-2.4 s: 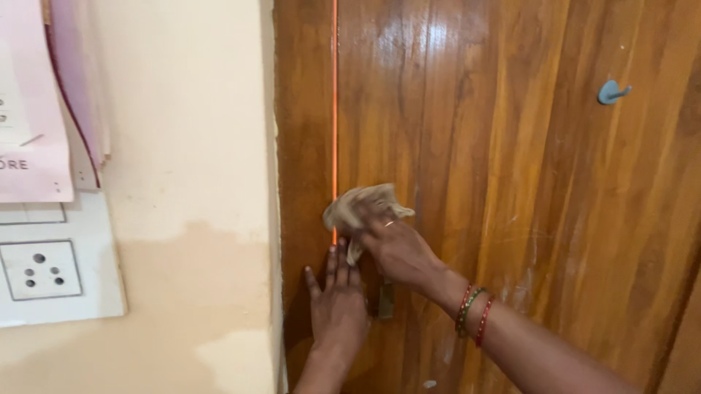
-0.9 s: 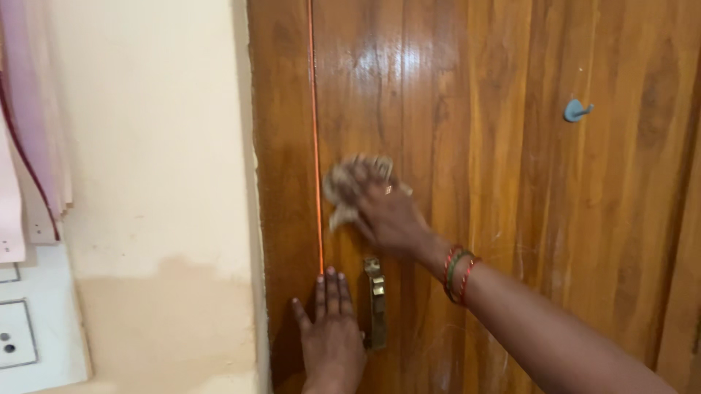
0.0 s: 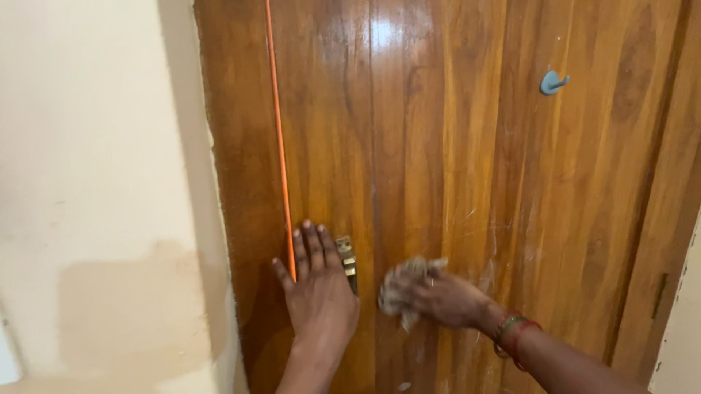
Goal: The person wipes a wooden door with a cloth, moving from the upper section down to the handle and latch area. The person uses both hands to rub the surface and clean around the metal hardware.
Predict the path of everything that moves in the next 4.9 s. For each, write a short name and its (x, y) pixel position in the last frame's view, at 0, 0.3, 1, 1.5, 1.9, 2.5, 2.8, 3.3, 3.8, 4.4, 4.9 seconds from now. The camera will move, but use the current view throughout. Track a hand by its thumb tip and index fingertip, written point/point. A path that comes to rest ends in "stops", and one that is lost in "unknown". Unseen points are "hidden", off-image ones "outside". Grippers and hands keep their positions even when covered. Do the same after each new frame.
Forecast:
beige cleaning cloth: (409, 287) (383, 230) (388, 15) outside outside outside outside outside (387, 47) outside outside
left hand: (340, 286)/(315, 228) (348, 188)/(332, 142) (335, 39)/outside (319, 20)/outside (281, 11)/outside (275, 22)/outside (281, 27)/outside (299, 34)/outside (334, 55)/(321, 8) (405, 43)/(389, 3) (418, 52)/(401, 13)
right hand: (415, 302)/(382, 292) (404, 250)/(368, 244) (370, 35)/outside outside outside outside outside outside (388, 75)/(379, 45) (400, 19)/outside outside

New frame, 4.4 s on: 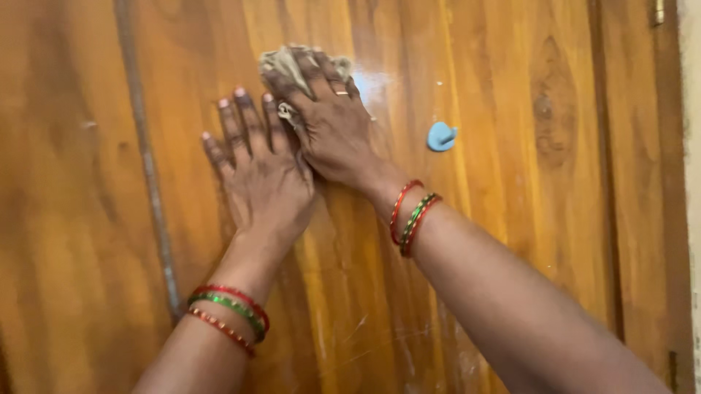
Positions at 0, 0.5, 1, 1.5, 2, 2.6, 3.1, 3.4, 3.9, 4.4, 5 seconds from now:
beige cleaning cloth: (301, 74) (503, 41) (539, 75) (330, 99) (502, 63) (409, 92) (563, 65) (576, 121) (607, 105) (681, 64) (596, 137)
left hand: (299, 144)/(261, 92) (324, 155)/(286, 104) (321, 157)/(283, 106) (320, 159)/(290, 115) (328, 170)/(298, 121) (424, 208)/(374, 174) (548, 186)/(526, 141) (565, 166)/(545, 125) (570, 166)/(548, 125) (568, 169)/(544, 128) (565, 170)/(540, 130)
right hand: (290, 111)/(282, 70) (488, 58)/(494, 36) (504, 81)/(535, 54) (317, 137)/(305, 84) (484, 87)/(497, 43) (405, 118)/(393, 93) (542, 89)/(551, 51) (572, 143)/(571, 109) (602, 119)/(601, 88) (672, 82)/(682, 48) (595, 155)/(595, 126)

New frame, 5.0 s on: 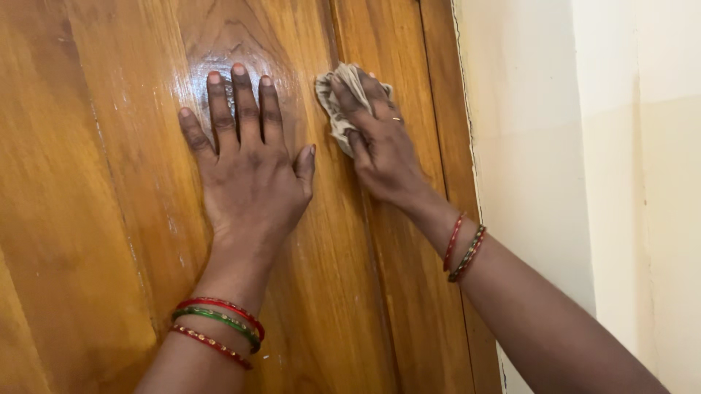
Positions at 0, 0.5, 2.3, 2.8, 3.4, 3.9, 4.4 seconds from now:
beige cleaning cloth: (348, 101) (451, 147) (385, 302) (380, 335) (338, 142) (251, 15) (208, 368)
right hand: (355, 128)/(340, 81) (455, 169)/(454, 126) (393, 329)/(383, 289) (387, 358)/(378, 317) (339, 168)/(323, 121) (254, 58)/outside outside

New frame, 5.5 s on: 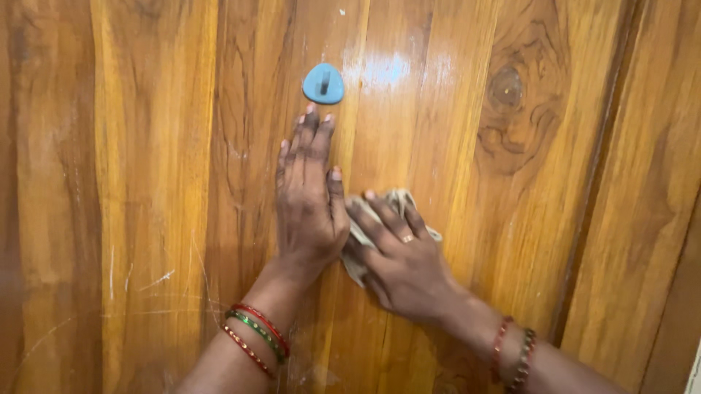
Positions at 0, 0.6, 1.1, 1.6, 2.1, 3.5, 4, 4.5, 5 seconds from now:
beige cleaning cloth: (381, 228) (542, 130) (476, 202) (488, 260) (208, 248) (270, 102) (248, 154) (135, 167) (155, 32)
left hand: (331, 169)/(326, 117) (363, 193)/(361, 142) (353, 218)/(351, 157) (195, 223)/(173, 157) (161, 230)/(170, 175) outside outside outside (4, 204)/outside
right hand: (353, 259)/(339, 221) (514, 154)/(526, 104) (455, 226)/(464, 182) (469, 279)/(494, 237) (187, 286)/(182, 230) (271, 128)/(259, 69) (259, 179)/(243, 125) (132, 197)/(112, 142) (147, 68)/outside

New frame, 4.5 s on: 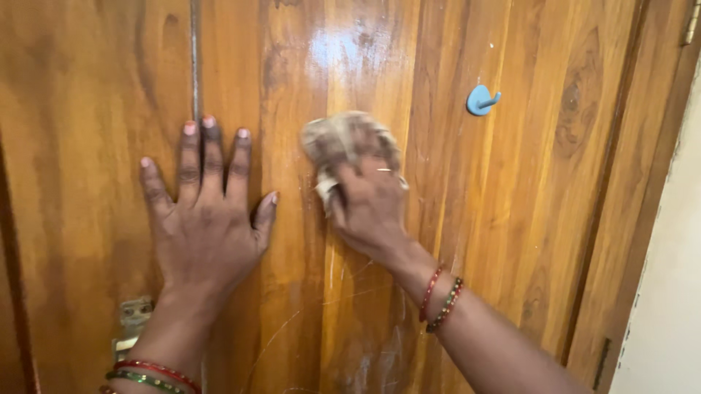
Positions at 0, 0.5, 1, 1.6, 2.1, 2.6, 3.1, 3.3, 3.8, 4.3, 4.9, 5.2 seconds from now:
beige cleaning cloth: (350, 151) (389, 40) outside (220, 175) outside (101, 250) outside outside outside outside outside outside
left hand: (272, 193)/(241, 133) (264, 190)/(226, 127) (249, 185)/(182, 124) (181, 201)/(108, 135) (128, 356)/(60, 293) outside outside outside outside outside outside outside
right hand: (339, 177)/(335, 131) (363, 67)/(371, 12) (268, 16)/outside (196, 235)/(179, 167) outside (127, 295)/(47, 285) outside outside outside outside outside outside

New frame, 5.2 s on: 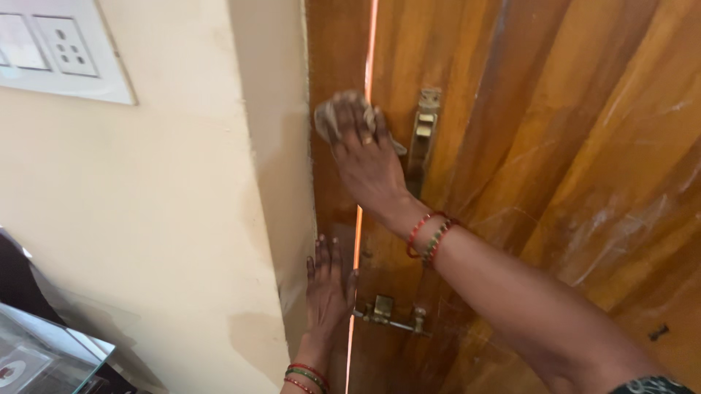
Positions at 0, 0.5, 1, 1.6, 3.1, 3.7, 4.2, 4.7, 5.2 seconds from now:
beige cleaning cloth: (348, 120) (399, 240) (476, 120) (474, 204) (602, 183) outside (695, 249) outside outside
left hand: (354, 269)/(331, 238) (365, 258)/(334, 226) (412, 250)/(389, 212) (432, 241)/(411, 202) (552, 179)/(549, 141) (636, 218)/(654, 181) (674, 127)/(683, 73) outside outside
right hand: (341, 162)/(332, 124) (404, 268)/(383, 238) (470, 157)/(450, 124) (489, 224)/(465, 210) (581, 219)/(577, 179) outside (666, 259)/(682, 225) outside (670, 277)/(670, 260)

